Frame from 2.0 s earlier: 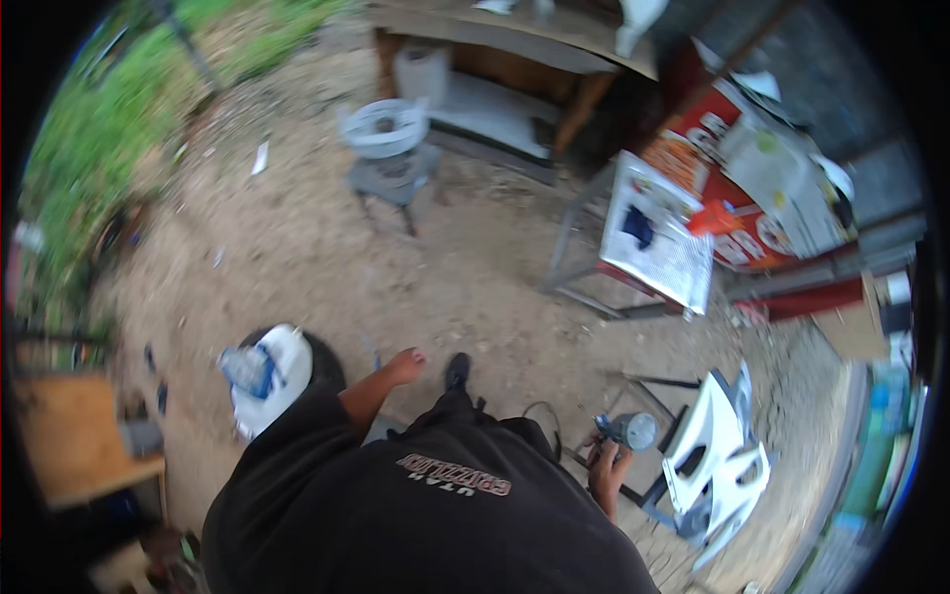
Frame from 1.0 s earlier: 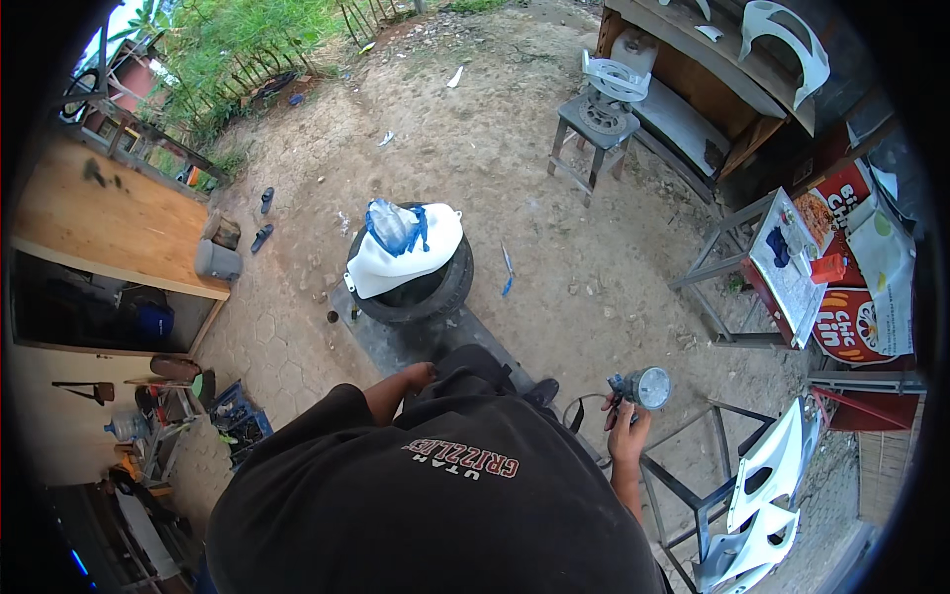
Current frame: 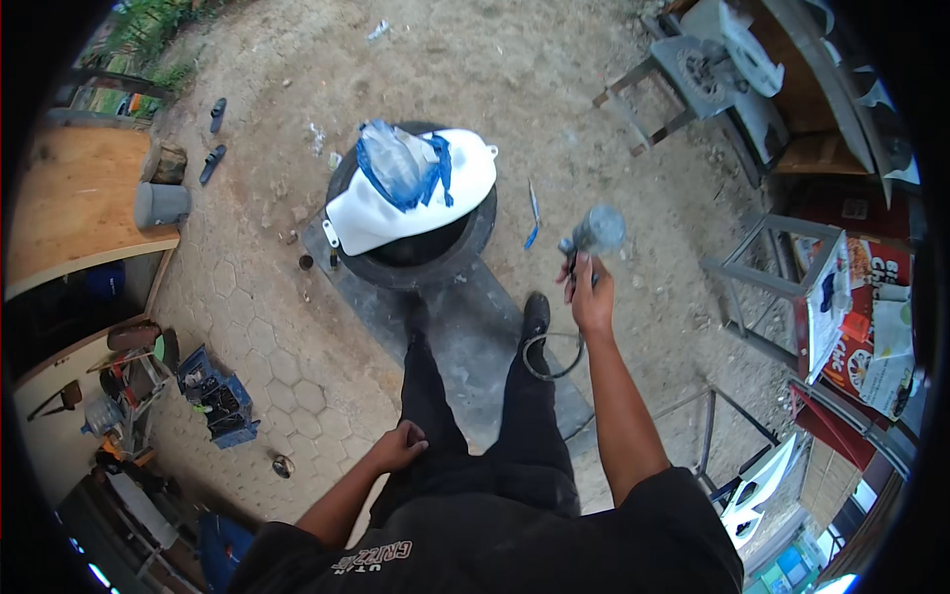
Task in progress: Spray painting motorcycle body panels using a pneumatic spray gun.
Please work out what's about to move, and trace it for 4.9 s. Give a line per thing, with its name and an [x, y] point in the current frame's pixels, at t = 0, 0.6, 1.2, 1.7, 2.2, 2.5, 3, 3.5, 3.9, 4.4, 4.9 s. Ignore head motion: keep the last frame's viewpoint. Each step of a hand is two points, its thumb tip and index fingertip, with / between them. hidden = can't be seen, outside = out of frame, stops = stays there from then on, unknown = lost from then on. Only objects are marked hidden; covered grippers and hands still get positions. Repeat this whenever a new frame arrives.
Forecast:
pneumatic spray gun with metal paint cup: [595, 236] [522, 168] [500, 161] [483, 144] [486, 152] [479, 146] [481, 142] [448, 210] [408, 184] [417, 199] [400, 185]
left hand: [425, 445]/[419, 435] [407, 389]/[400, 384] [399, 388]/[396, 385] [397, 388]/[395, 385] [398, 388]/[395, 386] [398, 389]/[395, 386] [398, 389]/[396, 387] [404, 393]/[401, 391] [408, 397]/[405, 394] stops
right hand: [583, 249]/[566, 265] [513, 184]/[506, 202] [492, 177]/[493, 203] [478, 154]/[482, 179] [480, 164]/[486, 190] [476, 157]/[478, 183] [476, 152]/[482, 175] [446, 224]/[453, 247] [406, 207]/[424, 228] [418, 218]/[439, 238] [403, 206]/[424, 224]

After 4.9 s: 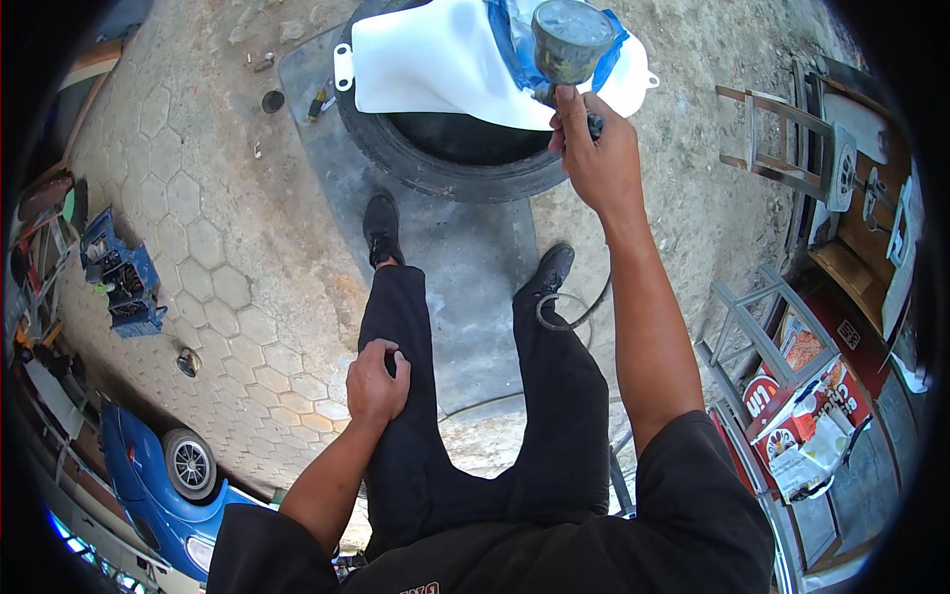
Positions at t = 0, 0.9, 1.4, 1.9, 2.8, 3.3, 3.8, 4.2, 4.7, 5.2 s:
pneumatic spray gun with metal paint cup: [567, 53] [564, 76] [550, 31] outside outside outside outside outside outside [550, 29]
right hand: [562, 89]/[559, 131] [562, 108]/[562, 148] [545, 69]/[544, 113] [541, 13]/[542, 62] [518, 23]/[532, 73] outside/[532, 45] [534, 25]/[545, 77] [544, 27]/[549, 80] [540, 9]/[543, 57] [557, 64]/[557, 112]

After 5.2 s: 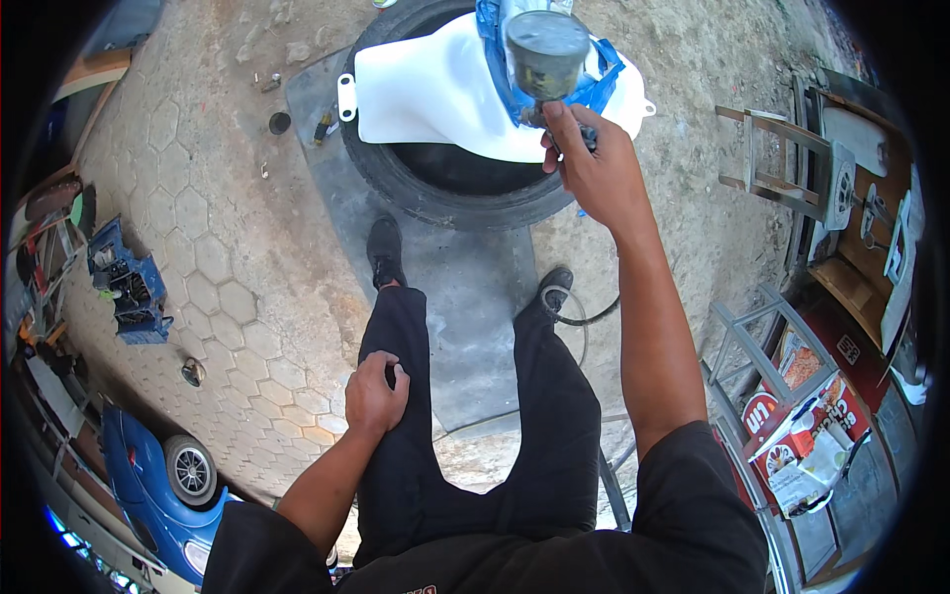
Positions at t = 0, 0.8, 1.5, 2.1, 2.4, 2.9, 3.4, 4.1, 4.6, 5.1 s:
pneumatic spray gun with metal paint cup: [545, 67] [690, 151] [687, 121] [693, 100] [684, 169] [576, 364] [667, 431] [674, 492] [716, 502] [751, 511]
left hand: [400, 368]/[394, 361] [400, 358]/[394, 351] [402, 359]/[396, 351] [399, 364]/[394, 356] [396, 364]/[391, 357] [387, 364]/[380, 351] [353, 342]/[354, 319] [489, 297]/[466, 282] [640, 332]/[636, 321] [597, 252]/[592, 241]
right hand: [551, 104]/[552, 150] [675, 171]/[645, 195] [677, 141]/[651, 171] [679, 122]/[653, 151] [672, 189]/[644, 209] [575, 376]/[585, 360] [657, 448]/[668, 428] [666, 497]/[677, 484] [714, 501]/[721, 493] [749, 510]/[755, 501]

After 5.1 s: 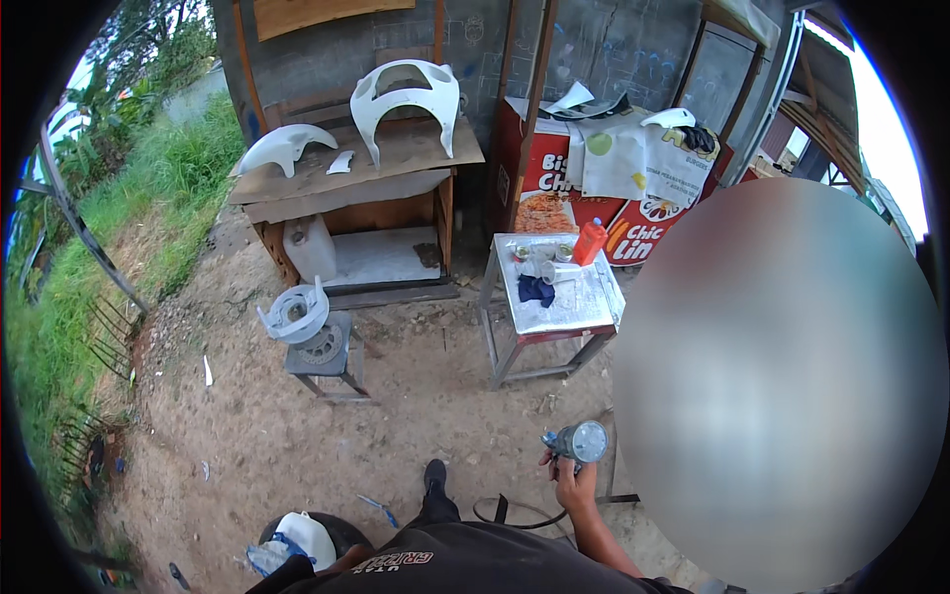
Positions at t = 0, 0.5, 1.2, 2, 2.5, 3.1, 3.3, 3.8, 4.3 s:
pneumatic spray gun with metal paint cup: [580, 444] [564, 433] [612, 488] [697, 546] [691, 526] [721, 478] [725, 473] [713, 461] [720, 453]
left hand: [377, 549]/[376, 546] [376, 425]/[378, 428] [430, 416]/[427, 419] [502, 433]/[496, 432] [554, 421]/[545, 418] [533, 402]/[526, 403] [514, 417]/[507, 415] [523, 457]/[513, 453] [523, 458]/[513, 461]
right hand: [568, 456]/[558, 449] [560, 444]/[564, 433] [611, 502]/[610, 507] [691, 543]/[676, 539] [686, 523]/[675, 525] [716, 482]/[701, 493] [718, 479]/[702, 491] [709, 472]/[693, 486] [716, 465]/[700, 482]

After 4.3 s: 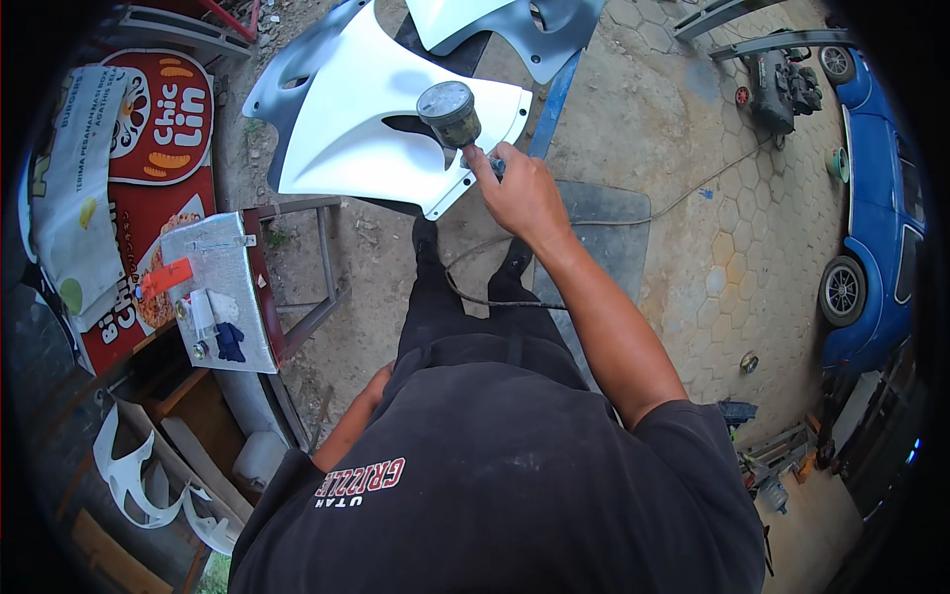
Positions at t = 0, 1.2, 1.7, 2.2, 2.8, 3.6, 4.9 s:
pneumatic spray gun with metal paint cup: [453, 120] [452, 143] [456, 136] [454, 130] [440, 146] [454, 142] [457, 136]
right hand: [471, 153]/[495, 171] [471, 174]/[494, 194] [476, 167]/[500, 189] [472, 164]/[493, 182] [463, 178]/[484, 195] [475, 176]/[496, 193] [476, 169]/[499, 191]

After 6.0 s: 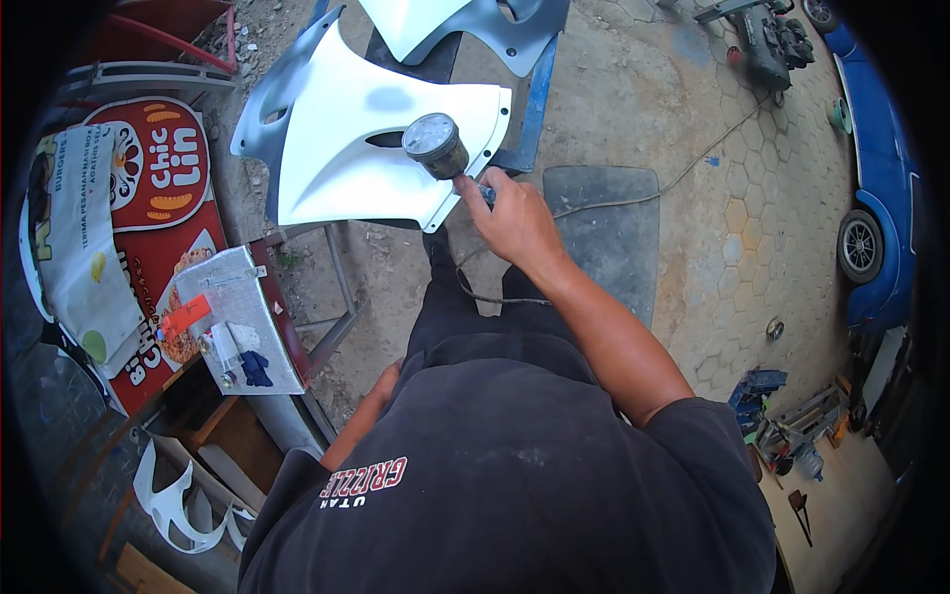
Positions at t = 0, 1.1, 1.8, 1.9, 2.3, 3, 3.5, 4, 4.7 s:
pneumatic spray gun with metal paint cup: [439, 150] [433, 129] [439, 136] [441, 132] [434, 149] [422, 122] [437, 143] [452, 134] [465, 155]
left hand: [407, 361]/[421, 360] [406, 363]/[419, 363] [403, 361]/[418, 361] [402, 361]/[418, 360] [399, 358]/[415, 360] [397, 358]/[412, 360] [403, 362]/[412, 359] [396, 346]/[395, 341] [366, 309]/[369, 305]
right hand: [461, 182]/[487, 196] [449, 163]/[473, 181] [458, 169]/[484, 186] [459, 166]/[486, 183] [454, 179]/[480, 195] [441, 156]/[466, 177] [457, 176]/[480, 193] [464, 168]/[491, 183] [460, 194]/[487, 214]

